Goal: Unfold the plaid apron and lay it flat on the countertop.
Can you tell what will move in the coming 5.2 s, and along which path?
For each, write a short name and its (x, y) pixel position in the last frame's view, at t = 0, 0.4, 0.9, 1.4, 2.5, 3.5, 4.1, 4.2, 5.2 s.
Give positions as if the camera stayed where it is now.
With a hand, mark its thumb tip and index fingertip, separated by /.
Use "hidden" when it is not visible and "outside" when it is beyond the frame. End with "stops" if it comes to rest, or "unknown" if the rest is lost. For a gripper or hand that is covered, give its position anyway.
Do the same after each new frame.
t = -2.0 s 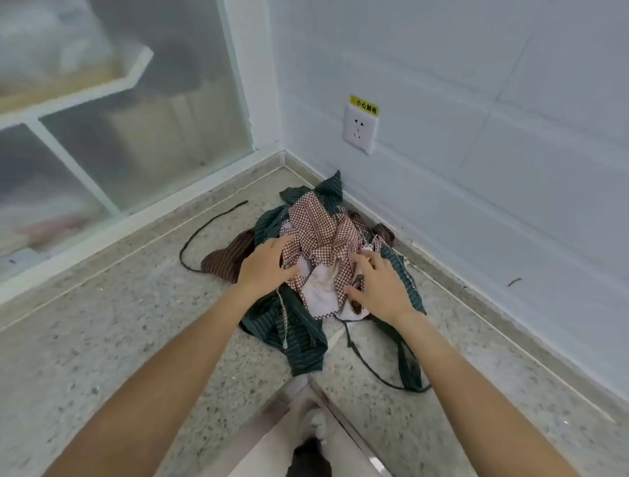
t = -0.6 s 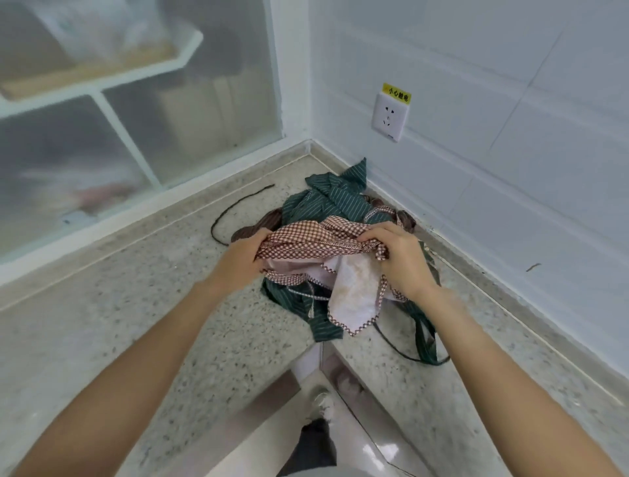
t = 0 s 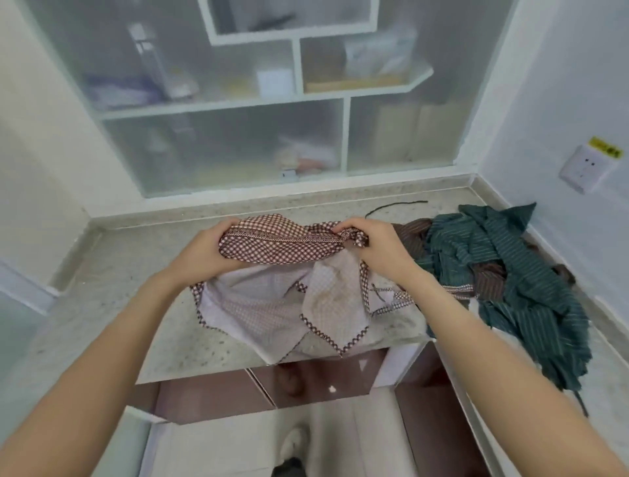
brown and white plaid apron: (293, 275) (220, 277) (225, 277) (236, 277) (234, 276) (220, 295) (223, 293) (225, 293) (228, 287)
left hand: (255, 264)/(255, 226) (185, 229)/(181, 205) (182, 215)/(188, 216) (195, 221)/(201, 209) (258, 253)/(268, 239) (223, 257)/(227, 245) (228, 249)/(232, 243) (220, 250)/(224, 246) (207, 225)/(200, 229)
right hand: (346, 244)/(334, 231) (269, 225)/(274, 233) (276, 234)/(275, 220) (297, 217)/(294, 204) (245, 269)/(260, 265) (250, 275)/(260, 276) (299, 238)/(298, 237) (311, 240)/(309, 236) (301, 220)/(310, 224)

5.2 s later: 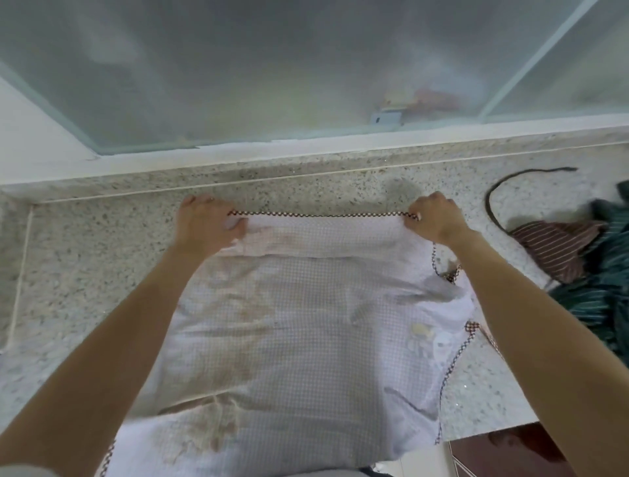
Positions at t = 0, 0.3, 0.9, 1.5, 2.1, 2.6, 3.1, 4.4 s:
brown and white plaid apron: (300, 339) (308, 308) (292, 306) (276, 316) (288, 314) (300, 317) (309, 328) (319, 371)
left hand: (242, 219)/(227, 221) (243, 199)/(239, 174) (252, 236)/(231, 202) (346, 348)/(353, 311) (367, 351)/(367, 303) (392, 342)/(390, 293) (358, 406)/(345, 383) outside
right hand: (406, 214)/(415, 218) (394, 181)/(410, 161) (329, 221)/(348, 190) (400, 341)/(406, 321) (484, 371)/(484, 368) (479, 351)/(490, 328) (385, 451)/(388, 427) (441, 471)/(433, 462)

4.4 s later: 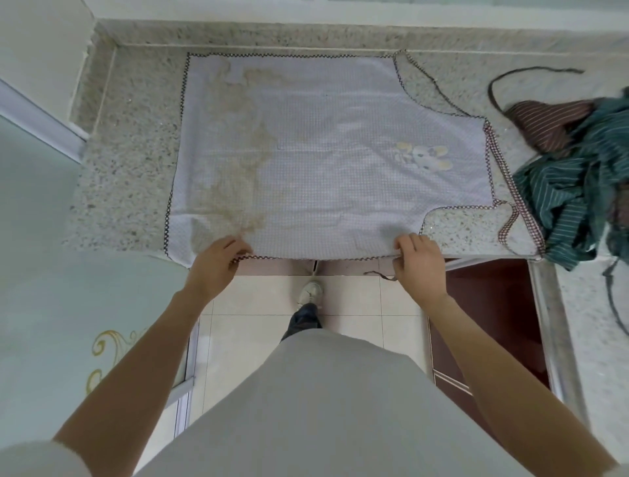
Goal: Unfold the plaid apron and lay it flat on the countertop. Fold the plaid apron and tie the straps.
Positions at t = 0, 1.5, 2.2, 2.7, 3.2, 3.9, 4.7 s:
brown and white plaid apron: (319, 157) (320, 128) (317, 139) (303, 131) (295, 136) (296, 133) (306, 138)
left hand: (231, 262)/(247, 253) (207, 69)/(202, 71) (228, 95)/(225, 95) (202, 86)/(197, 79) (223, 140)/(206, 109) (177, 187)/(174, 185) (334, 155)/(330, 130)
right hand: (406, 259)/(400, 251) (429, 56)/(434, 61) (396, 86)/(395, 82) (345, 102)/(340, 84) (293, 149)/(292, 119) (271, 198)/(268, 177) (405, 165)/(419, 160)

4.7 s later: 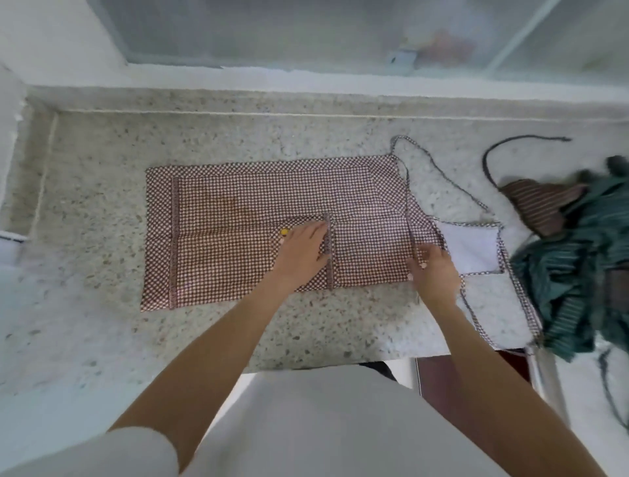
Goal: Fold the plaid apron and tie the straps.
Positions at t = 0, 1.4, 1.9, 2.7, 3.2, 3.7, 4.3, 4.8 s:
brown and white plaid apron: (300, 226) (335, 232) (346, 234) (328, 228) (327, 239) (301, 229) (294, 205) (292, 203)
left hand: (332, 251)/(326, 219) (411, 291)/(398, 288) (410, 290)/(410, 283) (275, 308)/(257, 279) (219, 293)/(224, 282) (201, 225)/(196, 220) (191, 191)/(187, 190) (204, 198)/(206, 182)
right hand: (409, 258)/(422, 250) (496, 240)/(494, 234) (467, 275)/(461, 251) (339, 302)/(329, 282) (336, 317)/(342, 287) (351, 216)/(359, 219) (333, 166)/(345, 163) (336, 162)/(351, 159)

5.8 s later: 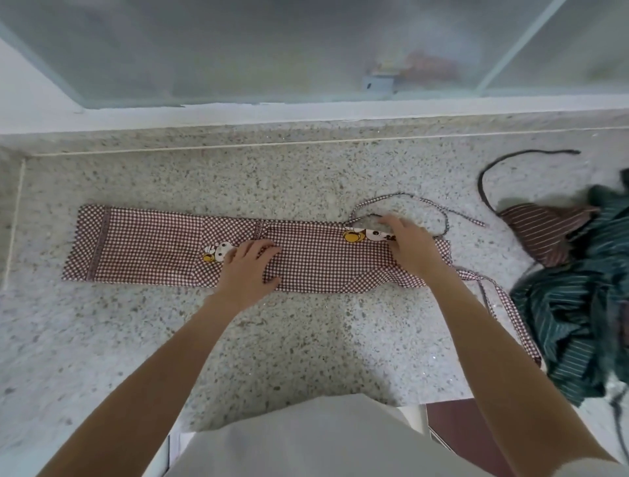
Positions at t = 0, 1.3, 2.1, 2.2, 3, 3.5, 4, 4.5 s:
brown and white plaid apron: (265, 252) (278, 270) (321, 260) (334, 258) (361, 263) (377, 271) (382, 278) (384, 277)
left hand: (282, 275)/(279, 247) (107, 278)/(82, 276) (315, 247)/(309, 228) (366, 260)/(360, 243) (294, 297)/(267, 275) (287, 306)/(296, 286) (293, 272)/(300, 251) (307, 294)/(311, 281)
right hand: (390, 238)/(383, 220) (243, 299)/(252, 274) (301, 323)/(297, 300) (351, 317)/(350, 301) (384, 268)/(404, 232) (447, 275)/(472, 261) (454, 285)/(465, 268) (409, 288)/(414, 263)

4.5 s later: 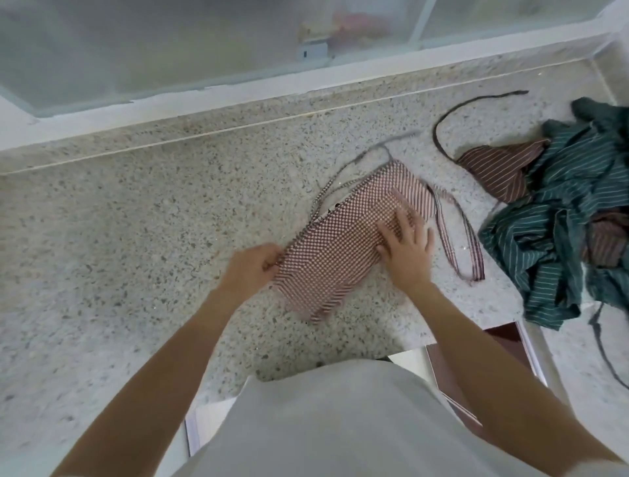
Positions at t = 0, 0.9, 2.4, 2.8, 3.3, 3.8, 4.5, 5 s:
brown and white plaid apron: (352, 238) (372, 213) (384, 201) (383, 201) (392, 183) (370, 218) (351, 243) (353, 232)
left hand: (280, 265)/(283, 253) (333, 209)/(334, 207) (376, 159)/(376, 149) (350, 245)/(361, 212) (369, 182)/(359, 173) (352, 191)/(340, 189) (346, 254)/(342, 228) (342, 247)/(342, 214)
right hand: (378, 245)/(380, 222) (381, 265)/(385, 246) (424, 180)/(433, 178) (392, 259)/(399, 227) (428, 186)/(424, 194) (408, 221)/(408, 223) (367, 252)/(364, 239) (367, 247)/(370, 214)

